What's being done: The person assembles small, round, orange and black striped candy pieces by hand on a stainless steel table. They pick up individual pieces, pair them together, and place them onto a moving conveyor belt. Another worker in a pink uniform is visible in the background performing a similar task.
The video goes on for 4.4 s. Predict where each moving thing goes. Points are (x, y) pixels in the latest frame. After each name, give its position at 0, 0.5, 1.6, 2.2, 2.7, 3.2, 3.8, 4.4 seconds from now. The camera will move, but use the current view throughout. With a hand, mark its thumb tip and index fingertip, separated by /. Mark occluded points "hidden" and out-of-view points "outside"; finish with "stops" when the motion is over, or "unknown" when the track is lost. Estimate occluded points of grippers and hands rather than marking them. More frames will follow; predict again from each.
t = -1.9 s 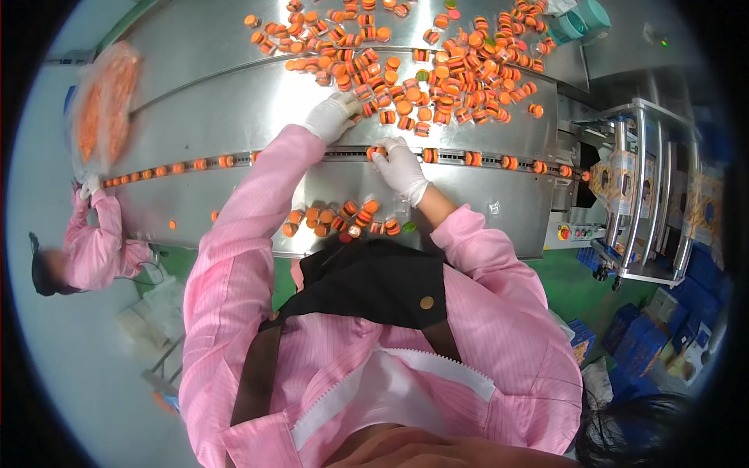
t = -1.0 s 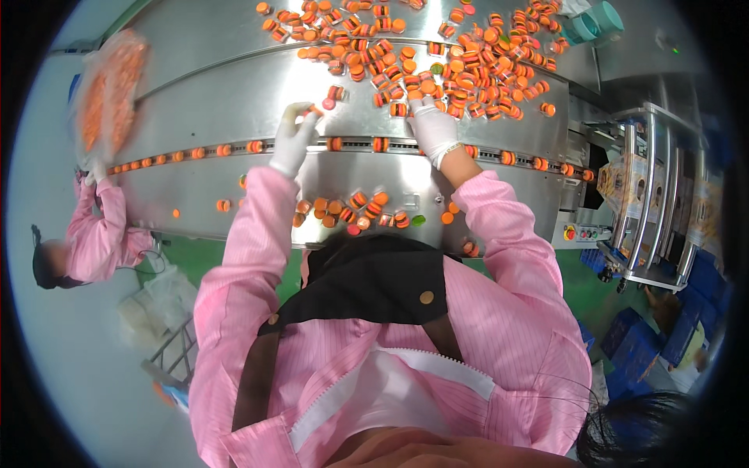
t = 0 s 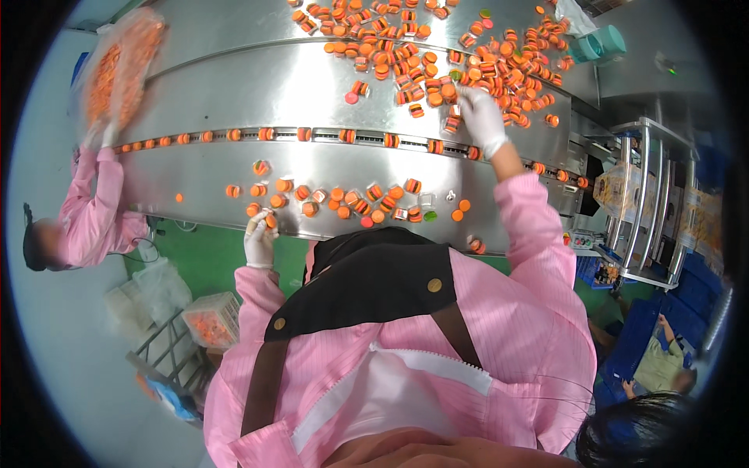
pink candy disc: (351, 98) (351, 98) hidden (366, 115) (456, 192) (428, 221) (441, 206) (419, 188)
green candy disc: (429, 216) (429, 216) (429, 216) (429, 216) (429, 216) (435, 215) (442, 213) (415, 196)
orange striped burger candy: (270, 220) (272, 223) (272, 209) (262, 204) (261, 183) (286, 162) hidden hidden
left hand: (261, 221)/(264, 212) (262, 224)/(264, 214) (264, 211)/(266, 202) (254, 205)/(257, 196) (254, 183)/(257, 174) (278, 162)/(280, 153) (368, 171)/(358, 149) (408, 205)/(411, 181)
right hand: (461, 100)/(459, 93) (457, 70)/(458, 69) (351, 96)/(347, 94) (374, 125)/(376, 116) (454, 201)/(456, 190) (428, 229)/(427, 216) (446, 209)/(441, 204) (421, 197)/(417, 184)

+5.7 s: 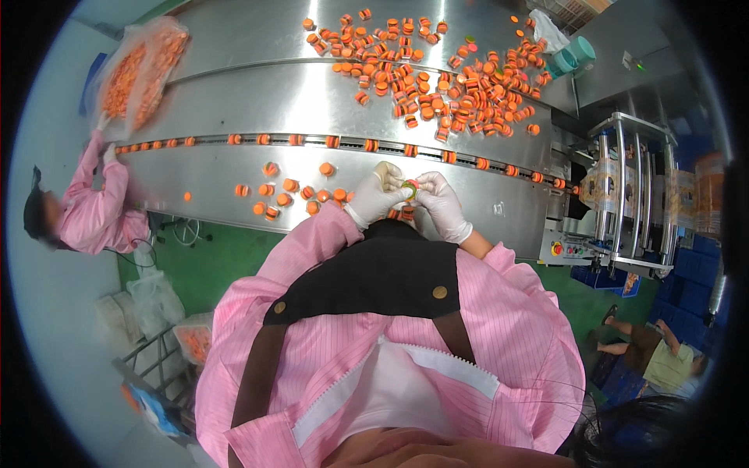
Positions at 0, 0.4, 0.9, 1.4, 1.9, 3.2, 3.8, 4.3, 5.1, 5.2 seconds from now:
pink candy disc: (412, 185) (414, 186) (466, 197) (459, 194) (441, 186) hidden hidden hidden hidden hidden
green candy disc: (407, 192) (439, 197) (471, 202) (461, 201) (439, 189) hidden hidden hidden hidden hidden
left hand: (408, 189)/(401, 183) (412, 192)/(409, 187) (420, 197)/(433, 177) (432, 198)/(427, 196) (437, 182)/(439, 179) (309, 179)/(307, 175) (290, 199)/(290, 196) (291, 170)/(306, 171) (284, 176)/(297, 172) (273, 180)/(288, 175)
right hand: (414, 190)/(415, 183) (418, 194)/(414, 184) (470, 201)/(470, 193) (459, 204)/(463, 192) (438, 194)/(443, 188) (431, 155)/(444, 145) (381, 73)/(382, 66) (344, 128)/(344, 105) (425, 68)/(429, 61) (447, 42)/(448, 36)

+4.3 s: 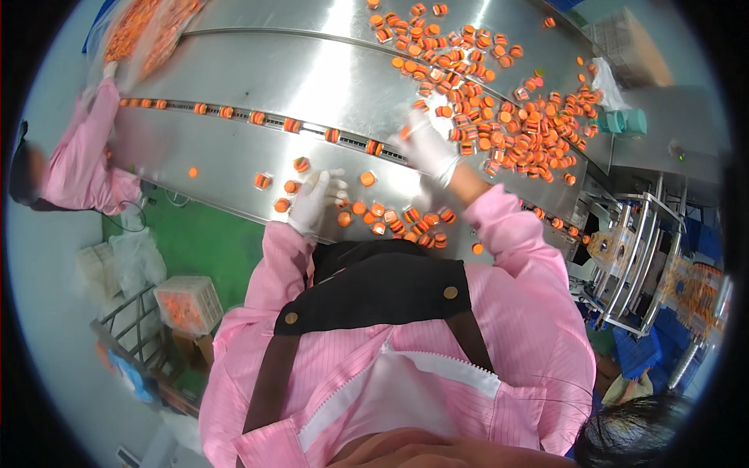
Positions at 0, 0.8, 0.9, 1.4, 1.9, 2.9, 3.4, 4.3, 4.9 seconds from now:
orange striped burger candy: hidden (324, 185) (314, 190) (313, 199) (311, 186) (344, 146) hidden hidden hidden
orange striped burger candy: hidden hidden hidden hidden hidden (462, 25) (434, 162) hidden hidden
orange striped burger candy: hidden hidden hidden hidden hidden hidden hidden (357, 199) (342, 204)
left hand: (325, 172)/(340, 175) (315, 178)/(329, 173) (303, 181)/(319, 177) (301, 190)/(314, 190) (300, 176)/(315, 176) (351, 152)/(340, 142) (399, 154)/(385, 139) (347, 191)/(356, 191) (332, 197)/(340, 195)
right hand: (395, 138)/(399, 111) (491, 93)/(495, 84) (517, 70)/(519, 63) (481, 23)/(473, 18) (447, 26)/(459, 26) (459, 34)/(462, 29) (441, 153)/(434, 144) outside (388, 38)/(379, 35)

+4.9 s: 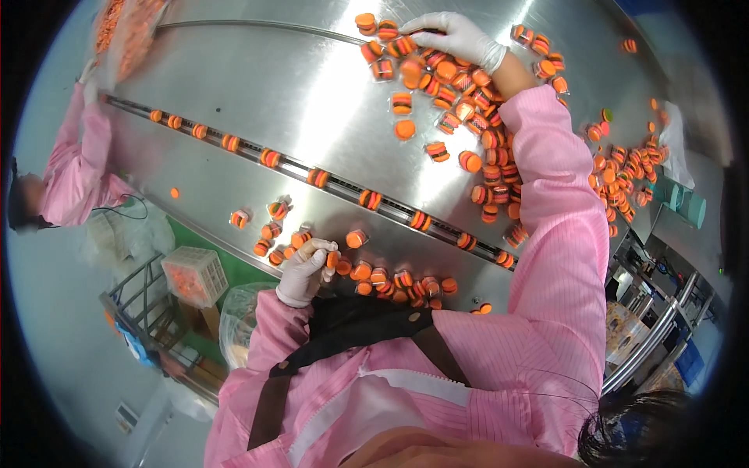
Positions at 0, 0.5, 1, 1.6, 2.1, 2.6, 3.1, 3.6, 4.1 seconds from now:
orange striped burger candy: (332, 260) (328, 261) (330, 260) (324, 269) (307, 278) (264, 196) (294, 148) hidden hidden
orange striped burger candy: hidden hidden hidden hidden hidden (488, 170) (361, 199) hidden hidden
orange striped burger candy: hidden hidden hidden hidden hidden (366, 146) (366, 146) (367, 138) (290, 151)
left hand: (320, 252)/(331, 247) (315, 254)/(326, 248) (316, 257)/(326, 249) (308, 263)/(320, 254) (292, 274)/(302, 263) (254, 199)/(262, 186) (291, 138)/(278, 130) (387, 139)/(370, 124) (301, 141)/(306, 136)
right hand: (415, 40)/(404, 32) (402, 83)/(390, 67) (508, 46)/(508, 34) (488, 92)/(478, 64) (481, 88)/(483, 77) (476, 177)/(481, 153) (355, 210)/(368, 201) (382, 180)/(398, 166) (392, 162)/(397, 153)

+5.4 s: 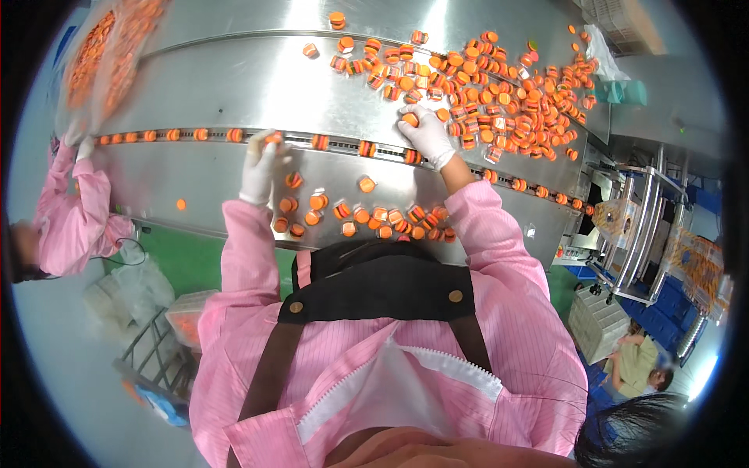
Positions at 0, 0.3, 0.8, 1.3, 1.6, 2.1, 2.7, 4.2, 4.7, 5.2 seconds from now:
orange striped burger candy: (410, 119) (394, 150) hidden hidden hidden hidden hidden hidden hidden hidden
orange striped burger candy: (274, 139) (231, 167) (235, 170) (238, 171) (239, 169) (233, 172) (231, 168) hidden hidden hidden
orange striped burger candy: hidden hidden hidden hidden hidden (402, 73) (462, 199) (503, 217) (495, 220) (496, 223)
left hand: (274, 143)/(273, 133) (233, 166)/(233, 156) (239, 168)/(239, 161) (243, 169)/(242, 163) (244, 168)/(243, 162) (241, 167)/(240, 161) (240, 160)/(240, 158) (279, 181)/(278, 171) (270, 170)/(268, 160) (275, 183)/(271, 173)
right hand: (401, 125)/(405, 113) (389, 161)/(388, 147) (387, 106)/(393, 94) (410, 58)/(390, 52) (405, 56)/(397, 54) (415, 78)/(404, 53) (451, 194)/(452, 185) (495, 212)/(498, 204) (494, 207)/(496, 194) (539, 95)/(544, 84)

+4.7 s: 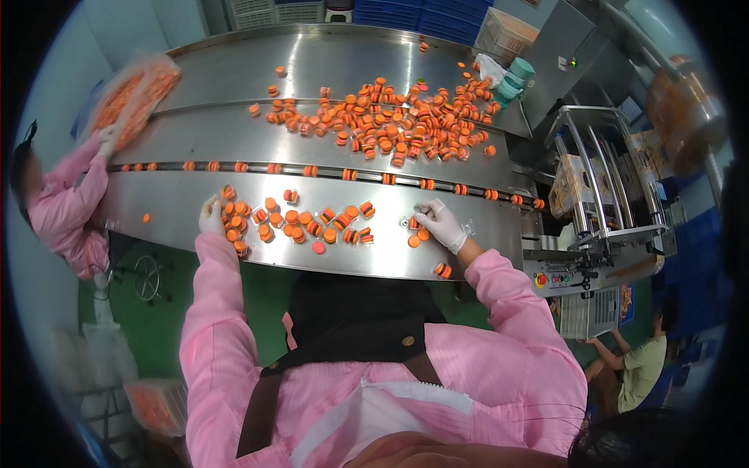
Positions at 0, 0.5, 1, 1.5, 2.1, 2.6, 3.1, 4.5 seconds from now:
pink and orange burger candy: hidden hidden hidden (429, 99) (447, 147) (410, 193) (416, 224) (445, 231)
orange striped burger candy: hidden hidden hidden hidden hidden (218, 212) (299, 173) hidden
left hand: (218, 202)/(218, 196) (218, 209)/(217, 203) (213, 215)/(213, 209) (215, 212)/(215, 207) (217, 207)/(217, 201) (222, 208)/(222, 202) (298, 173)/(300, 169) (296, 178)/(281, 177)
right hand: (416, 217)/(418, 208) (433, 109)/(439, 102) (422, 115)/(429, 110) (428, 91)/(425, 91) (457, 143)/(450, 138) (414, 194)/(401, 176) (419, 216)/(415, 209) (407, 166)/(403, 164)

